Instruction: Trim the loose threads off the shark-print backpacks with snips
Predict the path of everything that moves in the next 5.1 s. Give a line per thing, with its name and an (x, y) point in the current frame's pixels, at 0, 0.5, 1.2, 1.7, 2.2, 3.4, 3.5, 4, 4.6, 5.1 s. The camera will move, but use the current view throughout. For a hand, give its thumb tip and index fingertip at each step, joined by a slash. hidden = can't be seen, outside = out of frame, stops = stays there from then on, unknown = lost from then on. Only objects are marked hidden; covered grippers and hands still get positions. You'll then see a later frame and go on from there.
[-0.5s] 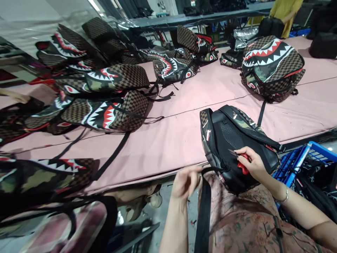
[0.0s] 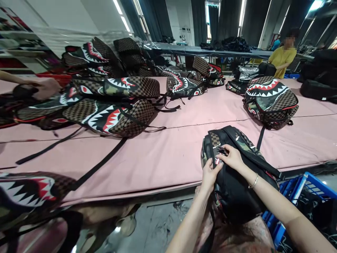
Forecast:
shark-print backpack: (237, 170) (234, 171) (232, 170) (229, 169) (227, 168) (223, 166) (223, 166) (223, 166) (225, 167) (227, 169)
red-handled thread snips: (223, 153) (234, 166) (230, 159) (227, 153) (218, 144) (213, 144) (213, 145) (214, 143) (213, 146) (215, 151)
left hand: (222, 164)/(218, 157) (218, 165)/(215, 159) (218, 165)/(216, 158) (215, 164)/(213, 158) (200, 168)/(201, 158) (200, 167)/(203, 157) (201, 167)/(203, 157) (202, 165)/(204, 156) (206, 165)/(208, 157) (204, 163)/(205, 156)
right hand: (218, 155)/(221, 151) (230, 152)/(230, 154) (224, 159)/(226, 160) (220, 153)/(222, 154) (214, 150)/(216, 149) (210, 151)/(211, 150) (209, 152)/(211, 150) (210, 150)/(211, 148) (209, 154)/(210, 152) (211, 152)/(212, 151)

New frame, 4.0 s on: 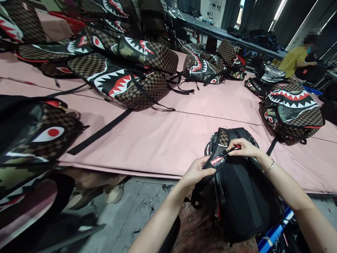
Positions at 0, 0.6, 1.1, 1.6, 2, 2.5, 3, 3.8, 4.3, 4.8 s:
shark-print backpack: (242, 179) (244, 182) (246, 185) (247, 183) (246, 180) (248, 181) (249, 184) (254, 186) (255, 186) (244, 184)
red-handled thread snips: (234, 148) (233, 152) (234, 159) (235, 144) (234, 143) (232, 145) (234, 149) (237, 172) (238, 175) (298, 204)
left hand: (218, 171)/(220, 160) (222, 172)/(224, 162) (222, 171)/(222, 161) (218, 169)/(218, 161) (218, 168)/(219, 160) (221, 168)/(220, 161) (229, 168)/(226, 160) (222, 160)/(220, 163) unknown
right hand: (229, 156)/(229, 152) (228, 160)/(227, 157) (230, 159)/(230, 157) (231, 152)/(229, 148) (230, 150)/(229, 146) (230, 152)/(228, 150) (231, 156)/(227, 153) (232, 162)/(235, 167) (234, 176)/(237, 178) (292, 203)/(288, 194)

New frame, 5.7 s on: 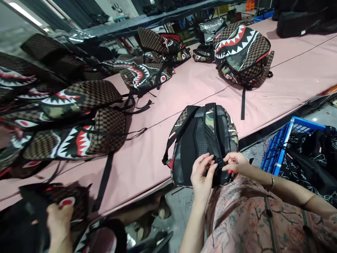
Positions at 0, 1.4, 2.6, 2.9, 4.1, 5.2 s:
red-handled thread snips: (232, 164) (236, 157) (240, 151) (241, 152) (241, 152) (238, 158)
left hand: (214, 166)/(213, 157) (219, 162)/(221, 163) (209, 159)/(217, 162) (225, 163)/(221, 156) (217, 156)/(217, 157) (212, 150)/(211, 156)
right hand: (221, 170)/(225, 164) (228, 165)/(228, 155) (238, 157)/(235, 152) (238, 158)/(236, 154) (238, 154)/(236, 152) (232, 163)/(229, 155)

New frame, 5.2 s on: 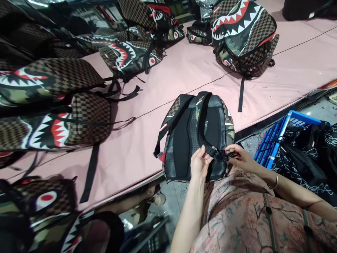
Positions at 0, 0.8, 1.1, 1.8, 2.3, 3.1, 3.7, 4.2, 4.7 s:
red-handled thread snips: (233, 155) (228, 144) (226, 145) (226, 145) (227, 144) (226, 145) (226, 154) (225, 154) (224, 156)
left hand: (206, 146)/(205, 152) (207, 147)/(205, 153) (207, 147)/(205, 153) (209, 147)/(206, 152) (209, 147)/(206, 152) (211, 148)/(207, 154) (207, 149)/(202, 149) (215, 160)/(217, 157) (210, 155)/(209, 156)
right hand: (228, 159)/(225, 151) (224, 147)/(223, 145) (222, 149)/(221, 146) (221, 150)/(220, 147) (223, 147)/(222, 145) (222, 149)/(221, 146) (219, 162)/(221, 158) (218, 161)/(219, 157) (219, 158)/(219, 154)

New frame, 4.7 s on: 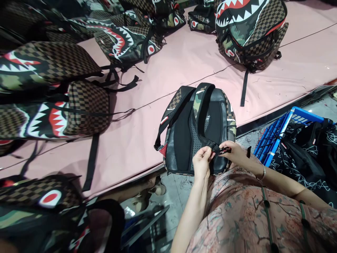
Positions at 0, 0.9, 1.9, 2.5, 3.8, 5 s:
shark-print backpack: (199, 129) (198, 130) (195, 134) (194, 133) (194, 135) (196, 141)
red-handled thread snips: (225, 150) (227, 147) (229, 142) (228, 142) (229, 130) (240, 145)
left hand: (212, 149)/(210, 150) (212, 147)/(211, 149) (203, 141)/(203, 133) (205, 138)/(207, 138) (212, 139)/(213, 139) (163, 109)/(160, 107)
right hand: (221, 152)/(220, 149) (219, 144)/(224, 145) (219, 141)/(227, 143) (219, 139)/(222, 141) (225, 134)/(225, 130) (236, 135)/(234, 135)

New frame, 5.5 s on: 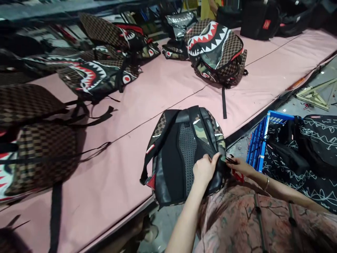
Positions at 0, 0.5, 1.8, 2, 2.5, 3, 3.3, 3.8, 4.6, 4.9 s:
shark-print backpack: (187, 155) (193, 150) (191, 151) (191, 150) (191, 150) (191, 149) (191, 150) (186, 153) (179, 160) (175, 163)
red-handled thread snips: (228, 161) (228, 166) (220, 162) (220, 161) (223, 160) (222, 159) (222, 158) (232, 170) (219, 164) (208, 168)
left hand: (216, 154)/(209, 161) (200, 157)/(196, 163) (201, 161)/(207, 166) (210, 165)/(209, 167) (215, 167)/(212, 166) (215, 167)/(213, 166) (204, 168)/(203, 166) (191, 167)/(194, 164) (184, 181)/(186, 174) (196, 180)/(202, 181)

